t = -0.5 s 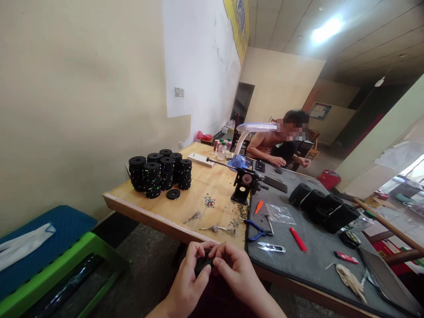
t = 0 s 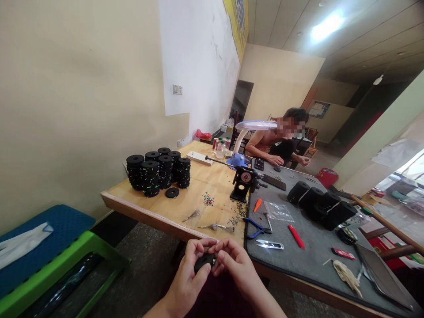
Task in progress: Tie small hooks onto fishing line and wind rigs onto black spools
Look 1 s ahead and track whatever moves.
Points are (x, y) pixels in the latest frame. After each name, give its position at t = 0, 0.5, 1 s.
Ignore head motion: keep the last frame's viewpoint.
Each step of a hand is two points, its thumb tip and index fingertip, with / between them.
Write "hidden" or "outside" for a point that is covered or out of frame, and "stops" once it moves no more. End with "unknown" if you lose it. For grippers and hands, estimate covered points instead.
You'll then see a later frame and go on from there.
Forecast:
right hand: (218, 252)/(216, 252) (215, 251)/(215, 256) (214, 256)/(216, 265)

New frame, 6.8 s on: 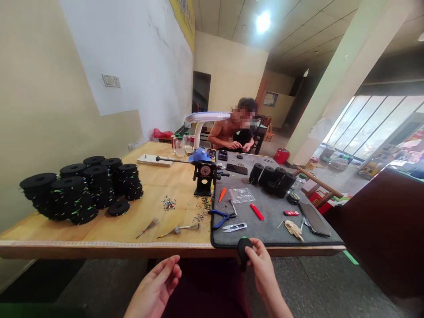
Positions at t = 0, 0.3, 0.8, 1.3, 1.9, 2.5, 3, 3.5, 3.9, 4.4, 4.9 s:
black foam spool: (244, 250) (267, 231) (264, 228) stops
left hand: (176, 265)/(177, 258) (171, 273)/(173, 269) (199, 273)/(202, 278) (203, 280)/(206, 293) (193, 264)/(195, 265) (203, 287)/(206, 290) (209, 298)/(221, 298) (193, 278)/(193, 273) (191, 270)/(188, 281) (190, 230)/(198, 221) (149, 225)/(153, 213)
right hand: (245, 246)/(248, 242) (266, 227)/(269, 225) (207, 266)/(203, 273) (201, 264)/(199, 271) (211, 287)/(209, 294) (219, 293)/(214, 297) (205, 270)/(203, 278) (196, 269)/(199, 276) (191, 283)/(192, 289) (204, 267)/(210, 275) (205, 270)/(211, 278)

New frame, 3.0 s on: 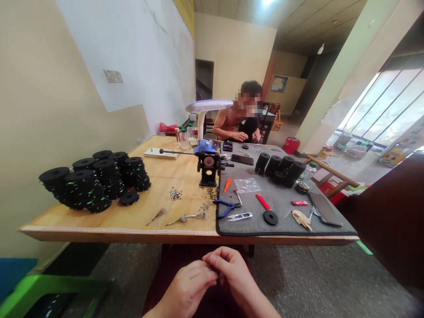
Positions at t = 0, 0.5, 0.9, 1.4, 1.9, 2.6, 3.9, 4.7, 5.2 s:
dark-stemmed bundle of small tackle: (158, 215) (158, 215) (158, 215) (158, 215) (160, 211) (183, 257) (196, 262) (194, 266) (196, 269)
left hand: (214, 281)/(225, 282) (198, 263)/(198, 258) (197, 255)/(194, 265) (195, 218)/(203, 210) (157, 214)/(160, 203) (186, 250)/(181, 256) (203, 261)/(195, 264) (203, 257)/(199, 264) (206, 259)/(202, 267)
right hand: (210, 256)/(209, 263) (200, 254)/(205, 261) (198, 267)/(199, 272) (209, 253)/(216, 260) (211, 256)/(217, 263) (202, 254)/(207, 261) stops

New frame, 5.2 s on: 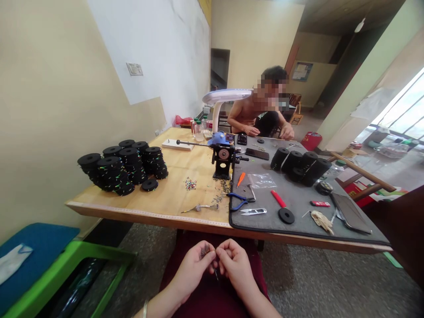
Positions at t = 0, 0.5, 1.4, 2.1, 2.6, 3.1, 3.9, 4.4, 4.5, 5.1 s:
dark-stemmed bundle of small tackle: (209, 257) (209, 254) (207, 253) (206, 255) (207, 257) (207, 258) (195, 243) (198, 256) (196, 256) (202, 251)
left hand: (219, 249)/(215, 256) (218, 247)/(213, 255) (218, 249)/(214, 252) (220, 253)/(215, 257) (221, 257)/(218, 259) (219, 257)/(218, 263) (203, 239)/(202, 240) (214, 253)/(212, 257) (214, 253)/(211, 258) (219, 247)/(217, 255)
right hand: (216, 247)/(220, 254) (215, 248)/(221, 255) (216, 249)/(222, 259) (218, 247)/(221, 256) (223, 244)/(224, 251) (221, 245)/(224, 253) (227, 259)/(229, 262) (229, 254)/(230, 261) (230, 253)/(230, 261) (221, 256)/(219, 251)

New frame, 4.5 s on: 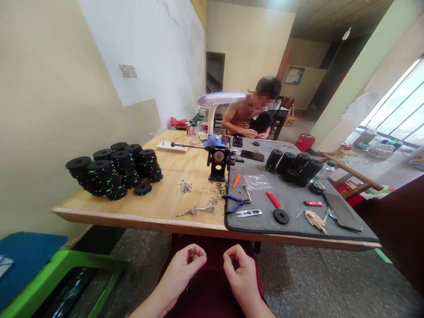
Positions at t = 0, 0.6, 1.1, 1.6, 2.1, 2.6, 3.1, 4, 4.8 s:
dark-stemmed bundle of small tackle: (191, 260) (197, 254) (185, 233) (176, 217) (168, 205) stops
white-stemmed bundle of small tackle: (207, 209) (207, 209) (207, 209) (207, 209) (210, 209) (212, 199) (211, 256) (209, 255) (204, 250)
left hand: (210, 256)/(206, 261) (215, 250)/(213, 257) (203, 239)/(203, 244) (178, 202)/(181, 194) (206, 208)/(215, 206) (212, 201)/(211, 201) (218, 258)/(209, 263) (217, 257)/(213, 258) (214, 246)/(210, 254)
right hand: (225, 256)/(226, 264) (217, 259)/(214, 253) (207, 251)/(213, 256) (215, 242)/(219, 251) (220, 244)/(223, 252) (224, 243)/(227, 250) (218, 250)/(222, 259) (216, 249)/(221, 257) (214, 253)/(218, 263)

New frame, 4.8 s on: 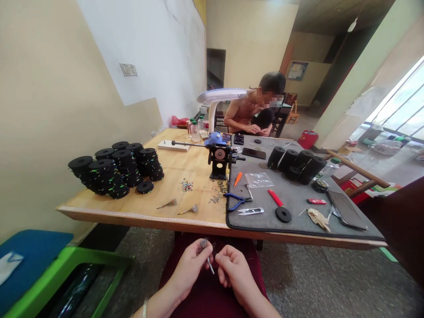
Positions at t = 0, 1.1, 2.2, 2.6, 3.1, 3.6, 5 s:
white-stemmed bundle of small tackle: (205, 248) (203, 249) (206, 254) (205, 256) (205, 258) (201, 243) (204, 246)
left hand: (215, 245)/(212, 252) (214, 248)/(211, 252) (216, 250)/(213, 255) (217, 256)/(215, 257) (218, 256)/(216, 262) (210, 242)/(210, 250) (217, 245)/(216, 254)
right hand: (215, 251)/(219, 261) (214, 252)/(218, 261) (221, 244)/(223, 253) (221, 246)/(225, 254) (218, 249)/(222, 256) (220, 263)/(221, 265) (214, 247)/(216, 249)

